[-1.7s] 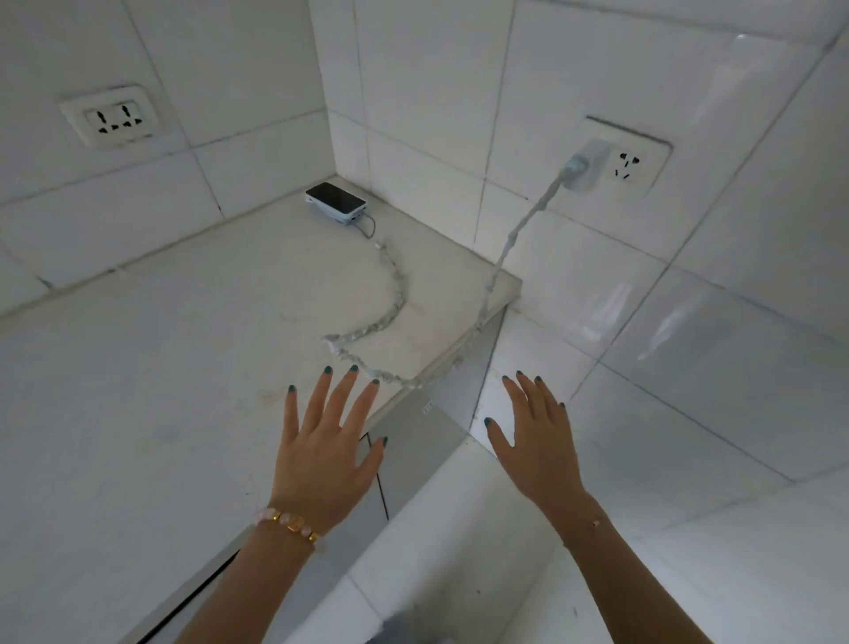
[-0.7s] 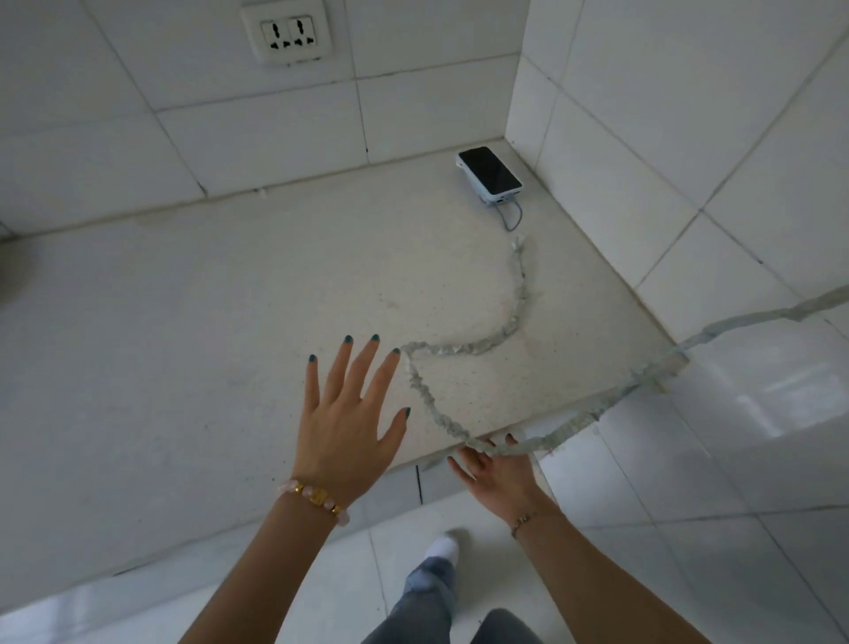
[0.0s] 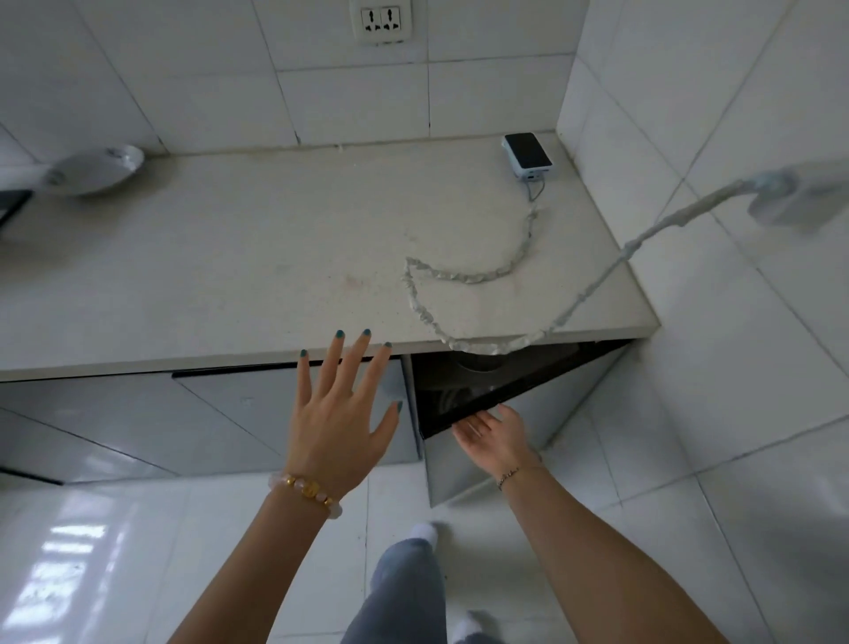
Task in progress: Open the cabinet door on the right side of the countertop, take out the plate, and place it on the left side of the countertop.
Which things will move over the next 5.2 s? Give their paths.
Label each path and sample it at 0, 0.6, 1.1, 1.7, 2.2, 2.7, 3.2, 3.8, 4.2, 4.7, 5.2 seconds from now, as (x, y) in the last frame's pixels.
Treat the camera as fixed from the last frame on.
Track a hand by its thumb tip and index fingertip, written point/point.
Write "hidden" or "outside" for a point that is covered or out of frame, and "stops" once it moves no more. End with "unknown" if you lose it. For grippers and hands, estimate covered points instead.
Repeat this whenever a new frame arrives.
grey cabinet door with black frame: (524, 416) (550, 468) (614, 499) (627, 492) (632, 490) (662, 485) stops
white plate with pink flowers: (478, 357) (478, 357) (478, 357) (478, 357) (478, 357) (478, 357) (478, 357) (478, 357) (467, 348) (462, 380) (441, 442)
left hand: (394, 404)/(380, 352) (390, 464)/(385, 397) (390, 470)/(384, 397) (380, 449)/(373, 379) (377, 431)/(372, 366) (347, 434)/(342, 373) (366, 446)/(361, 427) (417, 476)/(412, 458) (422, 466)/(416, 448) (415, 480)/(408, 456) (368, 485)/(365, 462)
right hand: (492, 404)/(468, 408) (567, 496)/(556, 502) (689, 548)/(685, 581) (720, 568)/(720, 581) (728, 569)/(720, 581) (511, 455)/(516, 428) (458, 416)/(465, 399) (487, 374)/(478, 378) (479, 366)/(474, 366) (481, 413)/(483, 406) (480, 496)/(475, 484)

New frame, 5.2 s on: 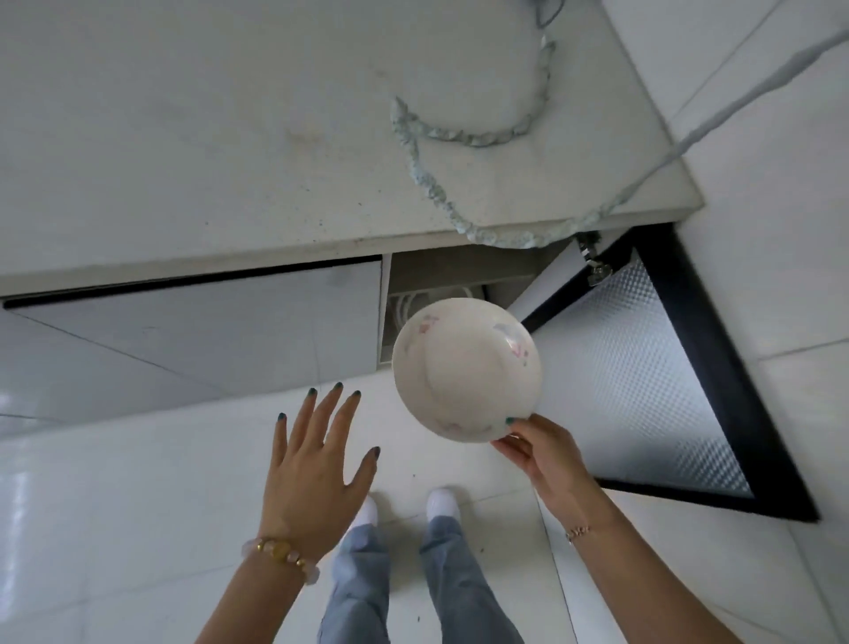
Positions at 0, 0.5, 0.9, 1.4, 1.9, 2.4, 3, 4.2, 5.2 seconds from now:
grey cabinet door with black frame: (643, 385) (643, 385) (643, 385) (643, 385) (605, 379) (615, 387) (563, 381) (682, 369) hidden
white plate with pink flowers: (467, 369) (538, 363) (708, 384) (834, 328) outside outside (677, 343) (364, 431) hidden
left hand: (376, 437)/(356, 402) (392, 363)/(399, 328) (474, 377)/(492, 341) (528, 347)/(539, 316) (550, 348)/(593, 331) (562, 352)/(603, 335) (421, 363)/(455, 328) (244, 443)/(271, 383) outside
right hand: (503, 422)/(493, 409) (562, 392)/(545, 381) (623, 385)/(597, 371) (721, 395)/(694, 379) (742, 467)/(787, 427) (740, 461)/(766, 442) (608, 440)/(611, 428) (482, 343)/(431, 321) (124, 372)/(71, 386)

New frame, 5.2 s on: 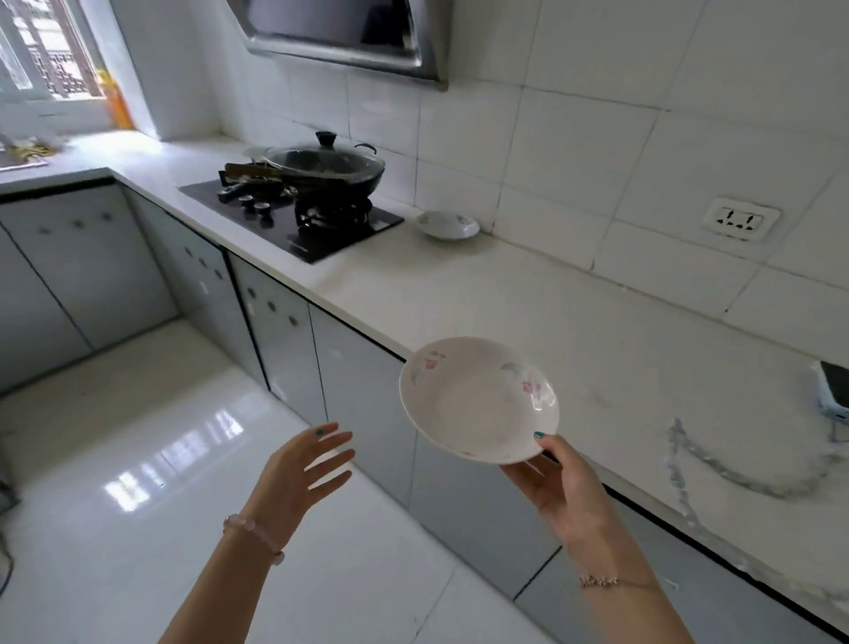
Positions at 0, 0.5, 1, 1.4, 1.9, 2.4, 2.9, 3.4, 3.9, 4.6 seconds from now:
white plate with pink flowers: (479, 400) (304, 302) (215, 268) (163, 226) (156, 208) (119, 174) (139, 160) (188, 150) (212, 155) (221, 161)
left hand: (317, 434)/(342, 427) (129, 339)/(162, 334) (39, 322)/(69, 316) (15, 253)/(47, 252) (33, 224)/(59, 223) outside/(21, 167) (21, 148)/(41, 153) (96, 132)/(111, 135) (131, 126)/(145, 134) (162, 122)/(172, 127)
right hand: (528, 436)/(519, 429) (332, 320)/(325, 315) (240, 276)/(233, 271) (189, 230)/(177, 226) (174, 210)/(168, 208) (128, 177)/(121, 175) (144, 164)/(140, 162) (188, 153)/(186, 152) (205, 159)/(207, 159) (212, 168)/(214, 167)

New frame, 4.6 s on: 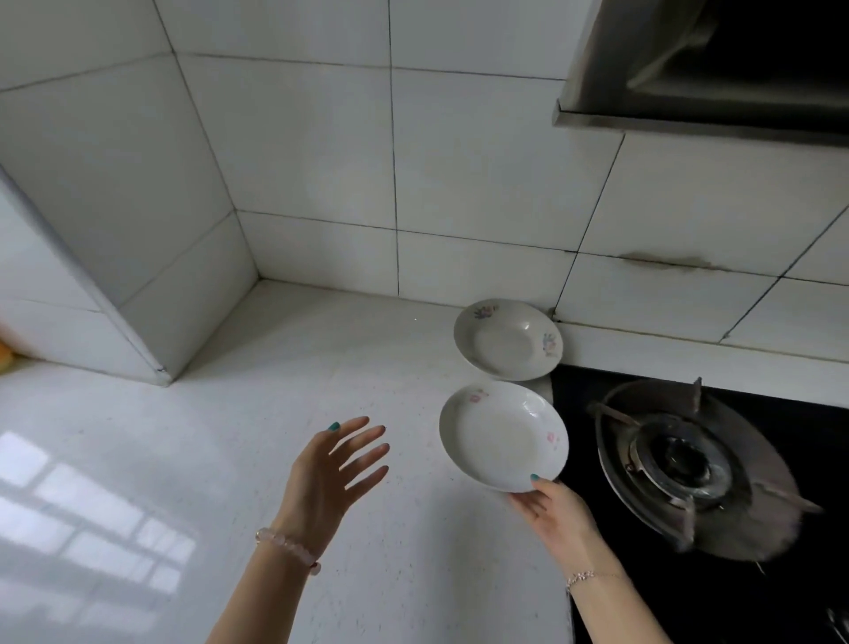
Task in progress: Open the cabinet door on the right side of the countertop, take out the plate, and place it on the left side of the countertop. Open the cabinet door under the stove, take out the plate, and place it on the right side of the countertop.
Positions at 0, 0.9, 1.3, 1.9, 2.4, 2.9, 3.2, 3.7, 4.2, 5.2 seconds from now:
left hand: (338, 428)/(368, 422) (326, 421)/(357, 419) (322, 429)/(354, 427) (338, 435)/(371, 432) (363, 428)/(396, 423) (350, 469)/(388, 459) (494, 594)/(444, 523) unknown
right hand: (525, 482)/(520, 470) (508, 483)/(510, 473) (521, 483)/(517, 477) (563, 503)/(559, 485) (606, 495)/(611, 461) (616, 465)/(612, 442) (719, 504)/(712, 439) outside unknown

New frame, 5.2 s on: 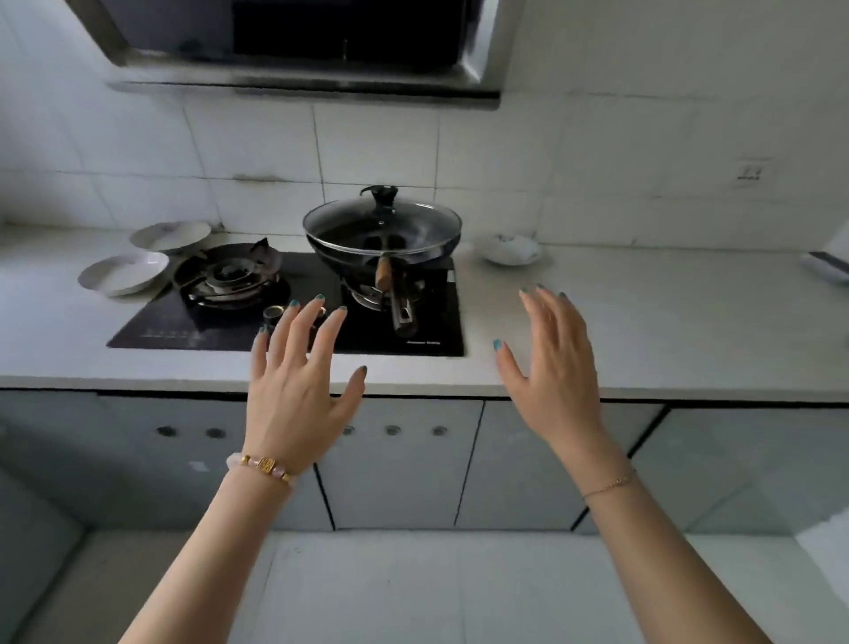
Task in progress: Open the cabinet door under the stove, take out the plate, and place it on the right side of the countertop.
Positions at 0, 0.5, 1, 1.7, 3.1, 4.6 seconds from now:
grey cabinet door with black frame: (690, 467) (690, 467) (690, 467) (690, 467) (713, 484) (795, 553)
left hand: (362, 367)/(337, 318) (634, 417)/(600, 363) (715, 416)/(686, 370) (692, 391)/(674, 362) (744, 480)/(710, 434) outside
right hand: (502, 343)/(528, 299) (771, 419)/(795, 377) (835, 439)/outside (759, 404)/(768, 379) (757, 452)/(723, 455) outside

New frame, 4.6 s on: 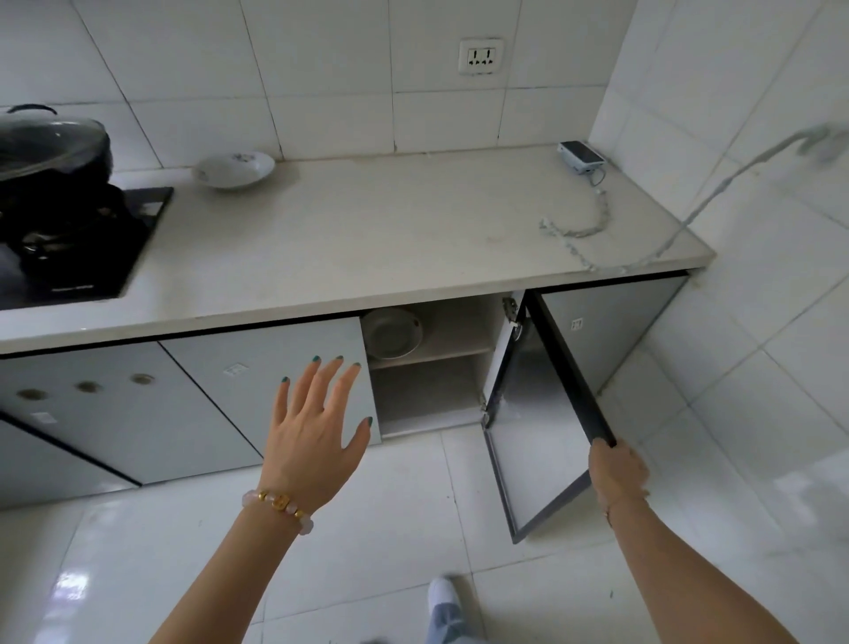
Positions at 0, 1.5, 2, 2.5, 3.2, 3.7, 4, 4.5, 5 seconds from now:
grey cabinet door with black frame: (541, 425) (576, 427) (576, 427) (576, 427) (576, 427) (576, 427) (576, 427) (576, 427) (556, 431)
white plate with orange fruit pattern: (391, 332) (391, 332) (391, 332) (388, 332) (411, 365) (402, 353) (370, 319) (352, 283) (363, 248)
left hand: (368, 419)/(351, 373) (378, 389)/(363, 365) (368, 426)/(360, 414) (360, 431)/(355, 428) (362, 415)/(354, 422) (364, 407)/(361, 395) (341, 359)/(351, 355) (323, 322)/(337, 313) (323, 290)/(332, 277)
right hand: (602, 446)/(607, 450) (440, 371)/(425, 377) (411, 363)/(403, 365) (395, 353)/(394, 351) (429, 400)/(428, 391) (434, 401)/(430, 387) (415, 372)/(409, 357) (409, 328)/(400, 327) (581, 367)/(571, 368)

